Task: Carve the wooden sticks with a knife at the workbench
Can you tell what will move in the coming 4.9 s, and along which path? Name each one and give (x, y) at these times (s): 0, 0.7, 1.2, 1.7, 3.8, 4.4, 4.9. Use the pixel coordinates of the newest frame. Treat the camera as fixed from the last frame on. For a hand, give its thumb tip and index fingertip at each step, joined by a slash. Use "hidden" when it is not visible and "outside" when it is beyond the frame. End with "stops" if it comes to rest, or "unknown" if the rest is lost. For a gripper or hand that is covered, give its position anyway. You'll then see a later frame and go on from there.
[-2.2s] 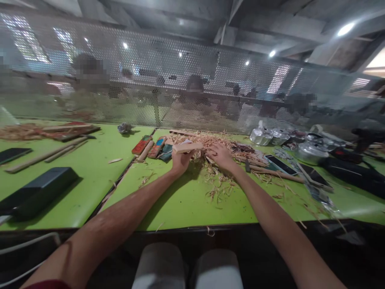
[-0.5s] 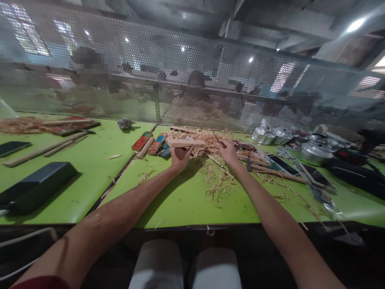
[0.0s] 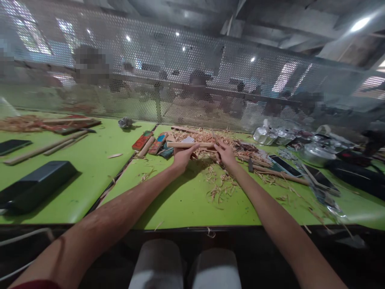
pale flat wooden stick: (190, 145) (210, 161) (212, 150) (202, 143) (200, 151) (193, 145) (189, 146)
small carving knife: (217, 142) (228, 137) (230, 135) (222, 141) (207, 146) (201, 139) (198, 138)
left hand: (200, 144)/(196, 147) (209, 152)/(210, 150) (211, 163)/(205, 162) (205, 151)/(199, 153) (203, 157)/(202, 154) (197, 151)/(196, 149) (194, 150)/(193, 148)
right hand: (213, 145)/(210, 142) (221, 141)/(222, 138) (224, 137)/(225, 133) (219, 141)/(216, 142) (213, 147)/(209, 145) (205, 139)/(202, 139) (199, 139)/(199, 139)

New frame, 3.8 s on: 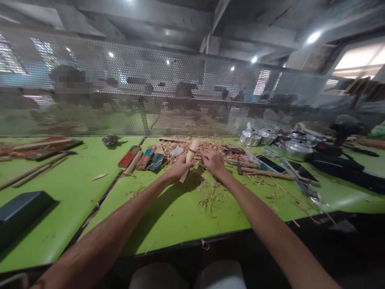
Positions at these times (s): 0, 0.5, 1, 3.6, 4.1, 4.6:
pale flat wooden stick: (189, 160) (182, 154) (178, 156) (189, 162) stops
small carving knife: (196, 153) (189, 147) (187, 146) (195, 156) (203, 150) (207, 149)
left hand: (193, 165)/(192, 162) (187, 159)/(185, 158) (183, 159)/(182, 158) (198, 169)/(192, 166) unknown
right hand: (202, 154)/(198, 152) (194, 147)/(190, 147) (187, 148)/(187, 147) (198, 157)/(200, 159) (209, 155)/(209, 155) (204, 149)/(204, 154)

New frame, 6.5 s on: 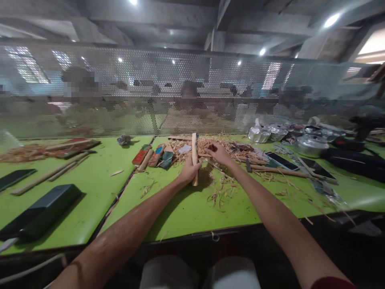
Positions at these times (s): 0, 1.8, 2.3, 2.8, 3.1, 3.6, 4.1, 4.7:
pale flat wooden stick: (195, 158) hidden (195, 145) (201, 146) (196, 145) (197, 144) (199, 147) (201, 149)
small carving knife: (210, 149) (216, 144) (217, 142) (221, 135) (221, 141) (203, 143) (205, 145) (208, 145)
right hand: (202, 150)/(208, 151) (211, 144)/(213, 144) (216, 142)/(213, 141) (222, 142)/(219, 145) (220, 142)/(217, 145) (206, 146)/(203, 142) (209, 148)/(205, 144) (213, 147)/(210, 145)

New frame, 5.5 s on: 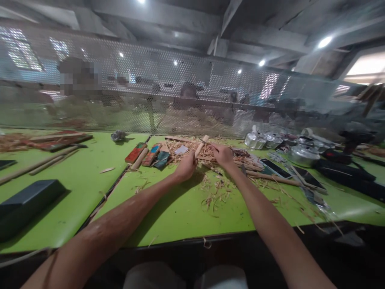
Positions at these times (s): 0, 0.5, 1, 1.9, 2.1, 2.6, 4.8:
small carving knife: (208, 144) (231, 148) (209, 143) (214, 145) (213, 146) hidden (218, 143)
right hand: (212, 147)/(209, 144) (230, 145)/(229, 149) (212, 145)/(209, 143) (216, 146)/(215, 146) (216, 146)/(216, 146) unknown

